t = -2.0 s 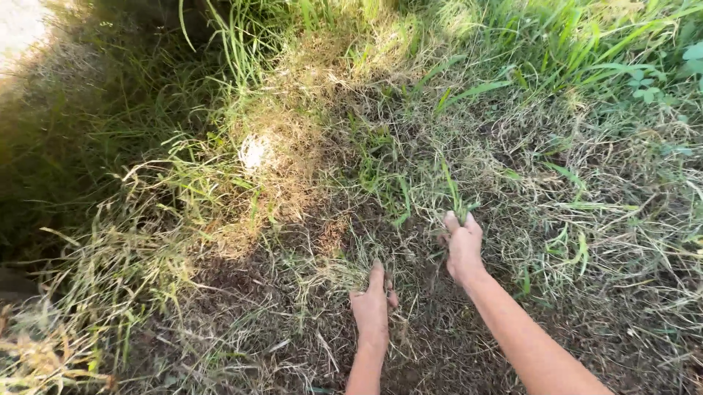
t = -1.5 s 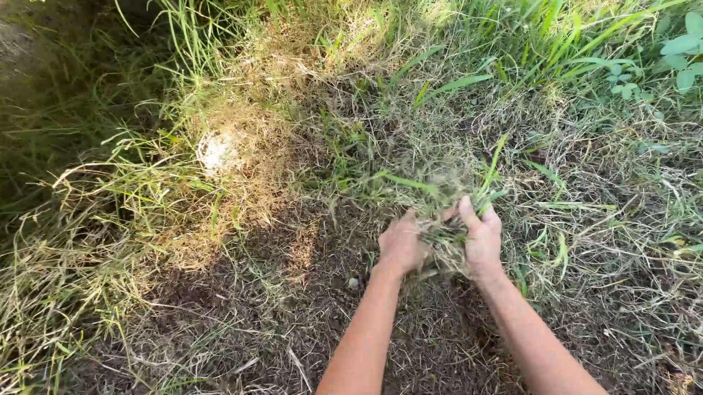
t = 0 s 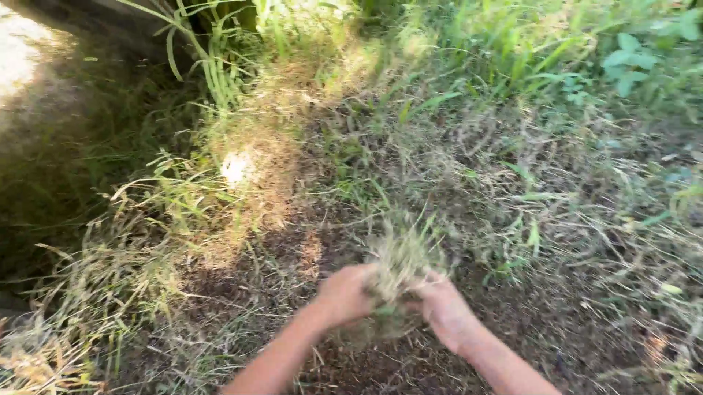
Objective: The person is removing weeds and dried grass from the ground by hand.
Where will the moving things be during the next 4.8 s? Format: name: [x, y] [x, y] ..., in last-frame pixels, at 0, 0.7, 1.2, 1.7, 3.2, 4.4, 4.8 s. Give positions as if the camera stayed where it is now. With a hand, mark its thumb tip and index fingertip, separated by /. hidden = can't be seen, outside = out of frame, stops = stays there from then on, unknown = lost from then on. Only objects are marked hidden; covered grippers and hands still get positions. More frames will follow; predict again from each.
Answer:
large bundle of dry grass and weeds: [400, 274] outside [152, 375] hidden hidden hidden hidden
small tuft of grass with soil and roots: hidden hidden hidden [490, 258] [460, 234] [470, 227] [463, 270]
left hand: [374, 300]/[377, 287] outside [98, 390]/[90, 372] [306, 360]/[306, 339] [404, 285]/[409, 277] [401, 238]/[404, 226] [393, 267]/[396, 257]
right hand: [409, 278]/[400, 270] [440, 299]/[432, 292] [429, 311]/[429, 284] [482, 284]/[478, 274] [444, 265]/[456, 231] [477, 251]/[471, 220] [462, 293]/[464, 304]

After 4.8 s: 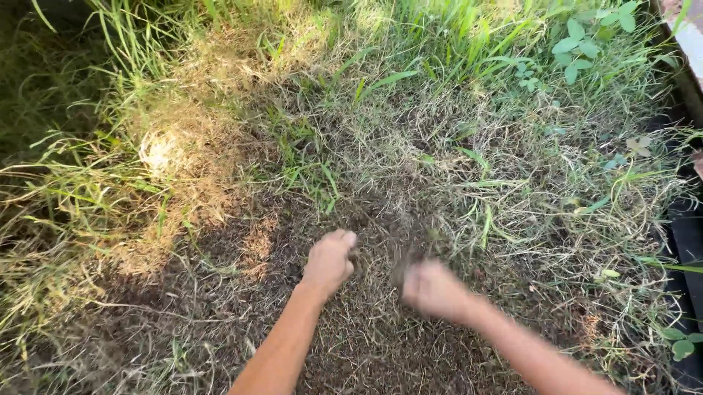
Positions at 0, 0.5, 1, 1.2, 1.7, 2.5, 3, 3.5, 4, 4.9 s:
small tuft of grass with soil and roots: [413, 261] [441, 222] [441, 242] [419, 323] [449, 237] [373, 299] [431, 218] [437, 234] [445, 231] [416, 298]
left hand: [339, 260]/[343, 250] [374, 305]/[370, 307] [365, 307]/[361, 313] [364, 306]/[358, 309] [365, 306]/[357, 308] [363, 306]/[357, 304] [365, 304]/[358, 306] [358, 271]/[357, 295] [373, 261]/[370, 281] [373, 263]/[365, 274]
right hand: [412, 284]/[413, 296] [448, 243]/[437, 219] [445, 253]/[455, 255] [419, 330]/[417, 329] [454, 259]/[457, 228] [382, 314]/[383, 305] [427, 218]/[434, 218] [448, 250]/[439, 218] [454, 239]/[452, 236] [422, 312]/[411, 300]

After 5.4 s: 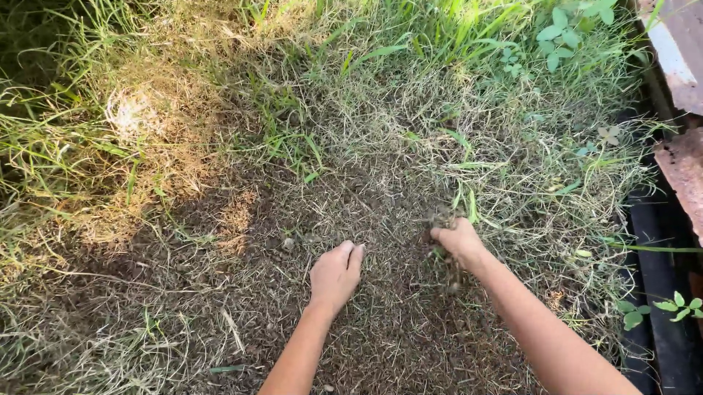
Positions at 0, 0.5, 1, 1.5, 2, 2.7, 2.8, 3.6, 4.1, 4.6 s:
small tuft of grass with soil and roots: [445, 223] [446, 221] [442, 220] [454, 210] [478, 267] [463, 231] [476, 232] [507, 264] [515, 258] [535, 283]
right hand: [432, 235]/[441, 235] [433, 231]/[445, 227] [427, 233]/[434, 239] [430, 203]/[424, 199] [463, 262]/[464, 259] [450, 231]/[448, 224] [468, 226]/[459, 235] [472, 264]/[503, 257] [507, 254]/[505, 252] [529, 277]/[533, 280]

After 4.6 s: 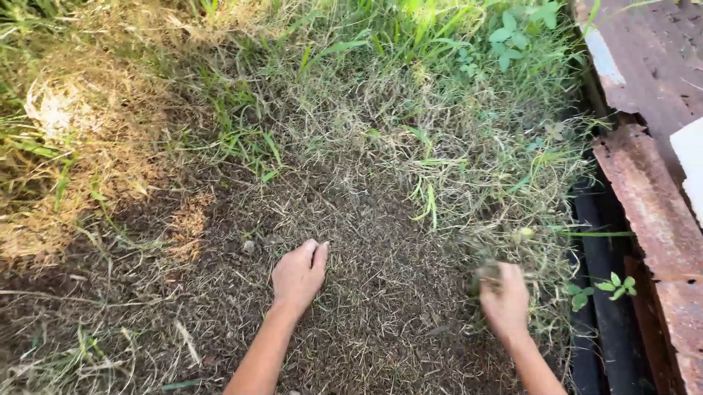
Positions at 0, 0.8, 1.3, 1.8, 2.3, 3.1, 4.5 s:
small tuft of grass with soil and roots: [494, 272] [477, 239] [475, 223] [478, 226] [476, 263] [454, 250] [469, 217]
right hand: [489, 266]/[492, 269] [455, 232]/[470, 247] [465, 223]/[467, 218] [477, 226]/[485, 214] [468, 257]/[466, 261] [453, 236]/[452, 229] [465, 211]/[479, 206]

